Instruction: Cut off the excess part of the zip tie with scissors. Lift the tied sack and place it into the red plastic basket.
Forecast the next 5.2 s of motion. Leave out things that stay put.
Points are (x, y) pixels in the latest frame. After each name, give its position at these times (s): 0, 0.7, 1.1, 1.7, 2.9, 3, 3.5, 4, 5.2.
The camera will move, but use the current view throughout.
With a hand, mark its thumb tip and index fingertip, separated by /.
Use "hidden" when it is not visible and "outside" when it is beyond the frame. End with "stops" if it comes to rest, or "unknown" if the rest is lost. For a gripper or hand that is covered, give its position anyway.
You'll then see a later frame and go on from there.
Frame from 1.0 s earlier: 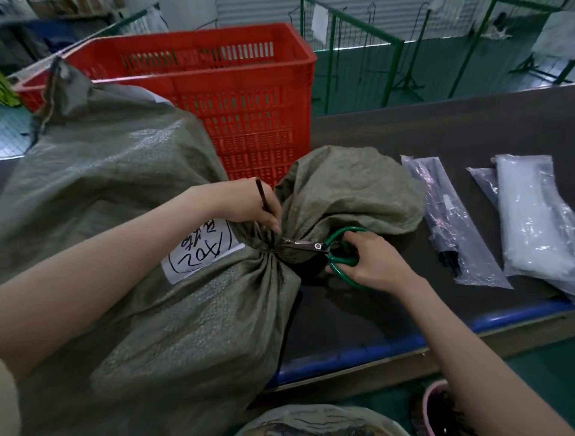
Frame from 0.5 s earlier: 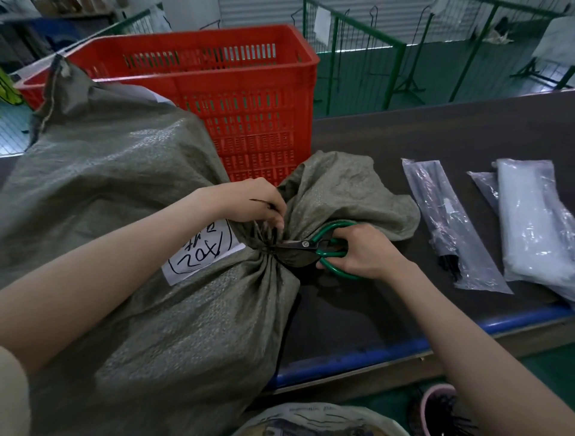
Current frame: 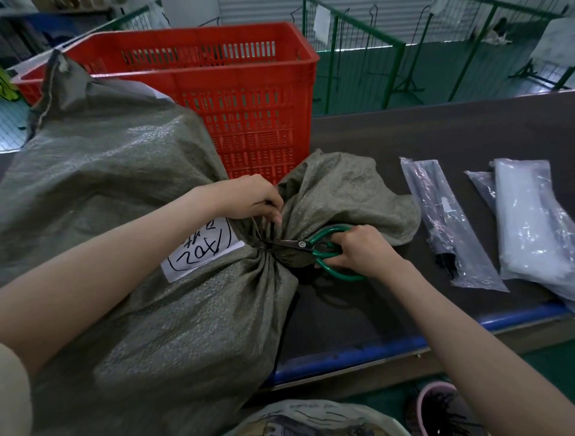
green-handled scissors: (314, 248) (422, 259) (452, 269) (451, 264) (431, 274) (431, 274) (431, 274) hidden hidden
gray-green woven sack with white label: (171, 261) (171, 261) (171, 261) (171, 261) (178, 261) (173, 245) (217, 212) (216, 205) (144, 48)
black zip tie tail: (268, 207) (374, 204) (447, 252) (406, 283) (408, 270) (408, 270) hidden hidden hidden
left hand: (284, 214)/(276, 221) (360, 242)/(352, 237) (417, 265)/(421, 274) (415, 268)/(417, 277) (226, 187)/(224, 186) (214, 159)/(214, 163) (64, 34)/(73, 41) (93, 106)/(89, 108) unknown
right hand: (313, 258)/(329, 241) (408, 258)/(417, 286) (438, 285)/(444, 291) (414, 259)/(416, 263) (256, 253)/(264, 249) (253, 226)/(263, 221) (178, 57)/(192, 64) (190, 85)/(232, 85) outside

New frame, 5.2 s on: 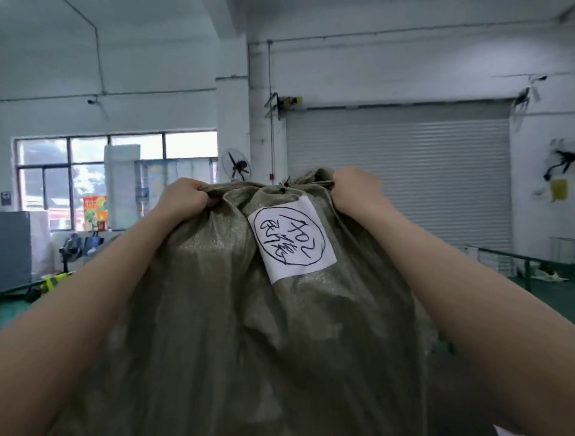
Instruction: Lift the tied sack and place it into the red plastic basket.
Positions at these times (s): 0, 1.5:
gray-green woven sack with white label: (261, 315) (288, 278)
left hand: (216, 196)/(220, 195) (250, 239)/(254, 237)
right hand: (339, 184)/(338, 183) (333, 230)/(330, 223)

